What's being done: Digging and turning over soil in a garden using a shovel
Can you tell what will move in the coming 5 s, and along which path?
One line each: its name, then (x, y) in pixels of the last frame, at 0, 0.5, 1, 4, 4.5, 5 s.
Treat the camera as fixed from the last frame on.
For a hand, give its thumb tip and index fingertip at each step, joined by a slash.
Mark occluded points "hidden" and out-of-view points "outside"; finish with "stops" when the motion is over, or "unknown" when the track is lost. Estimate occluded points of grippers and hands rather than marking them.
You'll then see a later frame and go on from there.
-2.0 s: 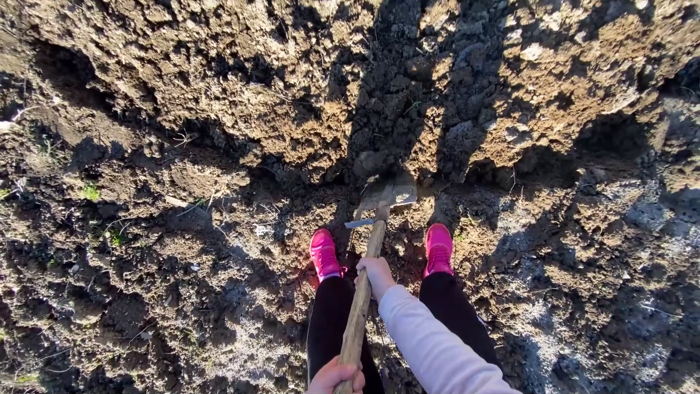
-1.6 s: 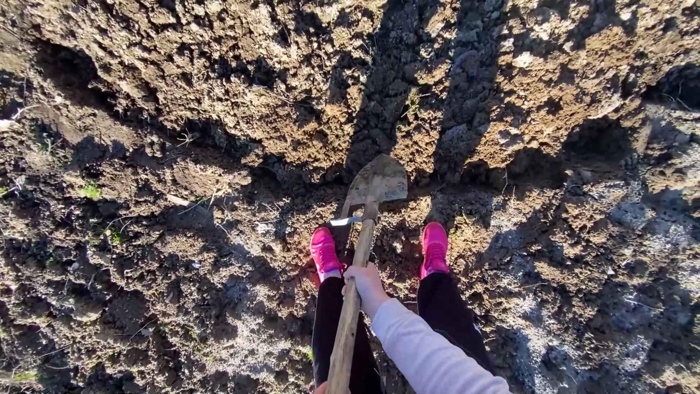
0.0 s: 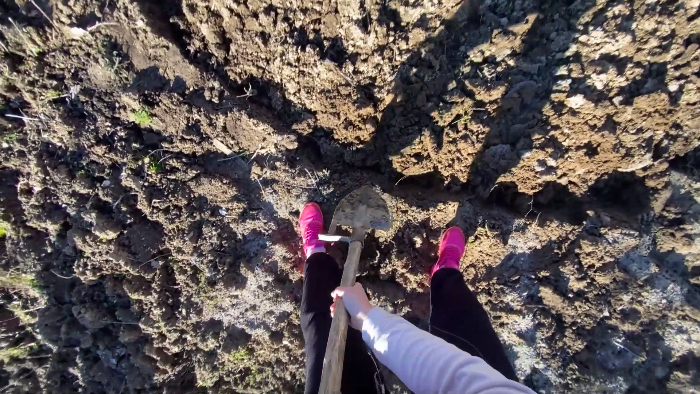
wooden-handled shovel: (350, 271) (305, 264) (313, 250) (293, 264) (268, 255) (283, 230)
right hand: (333, 294)/(346, 289) (285, 280)/(297, 280) (295, 263)/(304, 263) (275, 281)/(285, 279) (246, 268)/(256, 268) (265, 239)/(268, 243)

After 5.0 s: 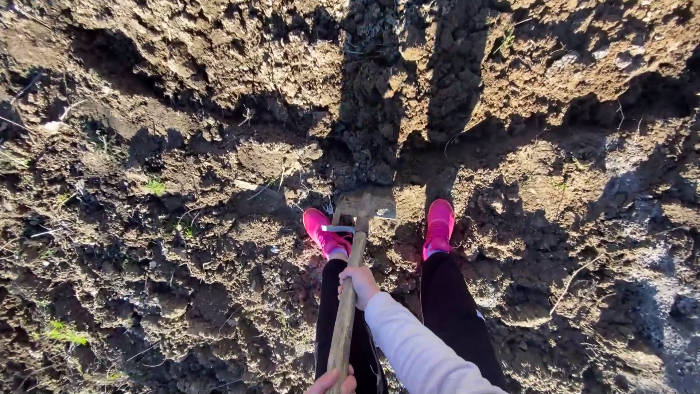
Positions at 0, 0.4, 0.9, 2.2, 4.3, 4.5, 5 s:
wooden-handled shovel: (355, 258) (352, 221) (349, 217) (351, 215) (392, 251) (397, 235) (379, 264)
left hand: (334, 370)/(353, 370) (339, 308)/(349, 309) (337, 301)/(346, 303) (343, 345)/(349, 337) (374, 364)/(381, 364) (382, 338)/(388, 338) (368, 361)/(373, 359)
right hand: (340, 276)/(346, 279) (339, 235)/(343, 238) (339, 231)/(342, 231) (344, 229)/(357, 220) (374, 268)/(381, 270) (382, 252)/(391, 249) (363, 282)/(372, 277)

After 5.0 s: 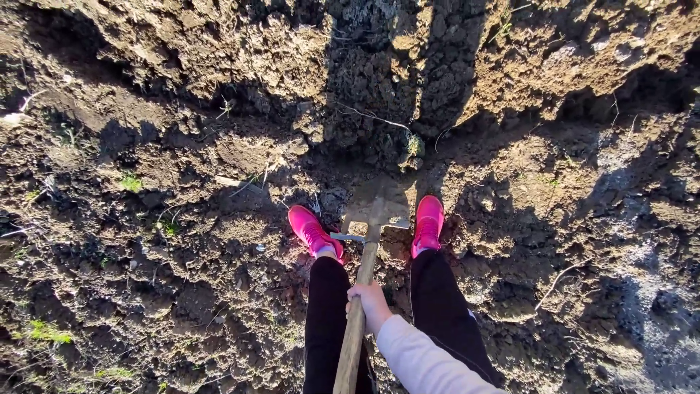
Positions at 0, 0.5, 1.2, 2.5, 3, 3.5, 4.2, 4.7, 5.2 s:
wooden-handled shovel: (365, 274) (370, 217) (376, 209) (371, 209) (359, 214) (339, 211) (281, 279) (257, 312) (204, 287)
left hand: (354, 375)/(360, 372) (361, 306)/(356, 306) (364, 305)/(359, 304) (353, 330)/(366, 329) (341, 341)/(354, 338) (327, 331)/(333, 325) outside outside outside/(210, 391)
right hand: (348, 294)/(359, 288) (359, 231)/(357, 229) (365, 223)/(366, 220) (360, 223)/(376, 213) (349, 228)/(363, 218) (330, 226)/(339, 215) (273, 294)/(290, 285) (253, 336)/(268, 317) (193, 314)/(209, 298)

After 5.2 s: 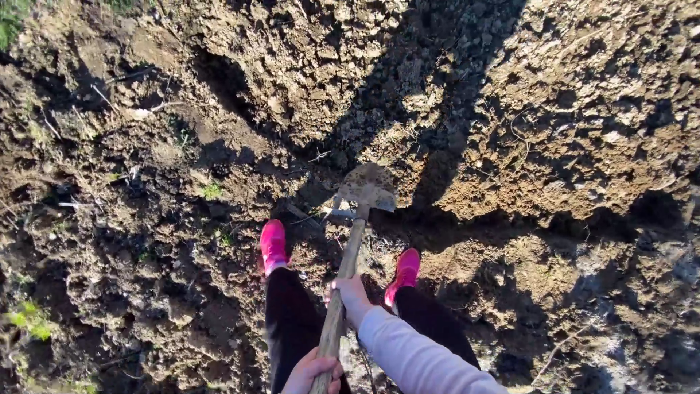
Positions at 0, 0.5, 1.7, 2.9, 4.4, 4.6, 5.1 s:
wooden-handled shovel: (348, 266) (277, 262) (306, 226) (304, 209) (250, 243) (252, 239) (272, 215)
left hand: (335, 360)/(334, 351) (243, 332)/(242, 331) (278, 277)/(276, 279) (277, 258)/(272, 261) (202, 328)/(213, 328) (203, 323)/(213, 325) (239, 274)/(244, 278)
right hand: (335, 285)/(339, 279) (259, 278)/(271, 278) (289, 243)/(292, 244) (289, 221)/(298, 221) (227, 256)/(239, 255) (228, 251)/(236, 251) (254, 231)/(258, 230)

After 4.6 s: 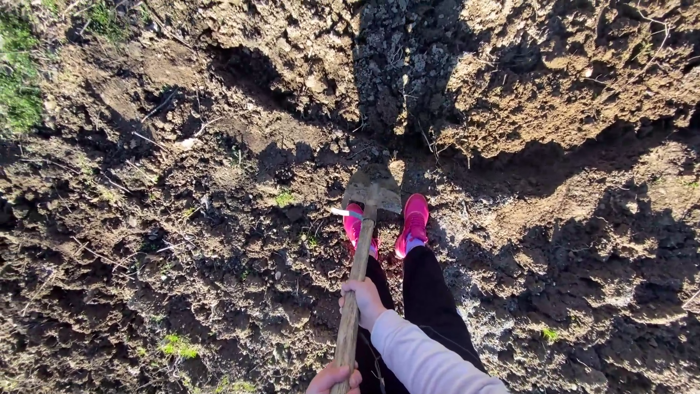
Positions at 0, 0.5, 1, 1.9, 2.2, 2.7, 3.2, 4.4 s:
wooden-handled shovel: (359, 266) (366, 230) (368, 198) (390, 208) (389, 198) (394, 252) (393, 262) (404, 205)
left hand: (347, 368)/(355, 364) (362, 309)/(366, 310) (370, 255)/(368, 257) (391, 302)/(396, 300) (391, 291)/(395, 289) (376, 348)/(386, 343) (371, 347)/(377, 347) (403, 237)/(399, 238)
right hand: (343, 289)/(349, 285) (353, 250)/(356, 248) (358, 214)/(363, 213) (378, 227)/(387, 220) (380, 220)/(392, 213) (376, 273)/(387, 269) (372, 278)/(384, 275) (392, 214)/(390, 218)

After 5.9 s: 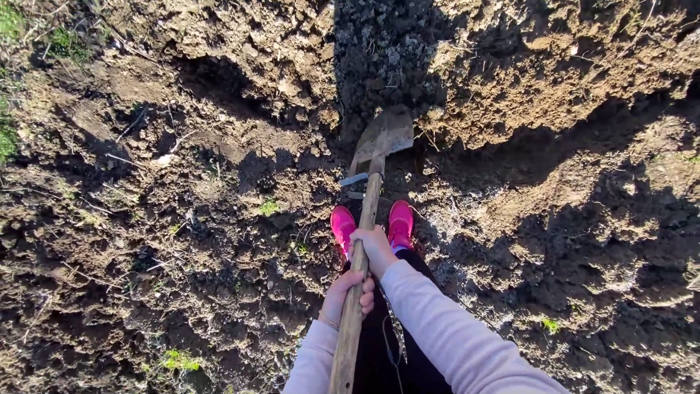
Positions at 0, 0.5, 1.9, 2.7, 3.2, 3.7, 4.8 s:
wooden-handled shovel: (366, 221) (329, 238) (249, 220) (258, 216) (266, 193) (267, 184) (258, 178)
left hand: (364, 273)/(364, 275) (331, 303)/(325, 304) (233, 271)/(228, 270) (242, 264)/(238, 265) (252, 235)/(246, 235) (254, 223)/(250, 223) (239, 226)/(241, 226)
right hand: (350, 236)/(359, 238) (313, 257)/(326, 248) (229, 237)/(241, 235) (239, 231)/(244, 234) (248, 207)/(251, 210) (252, 196)/(252, 199) (241, 191)/(256, 189)

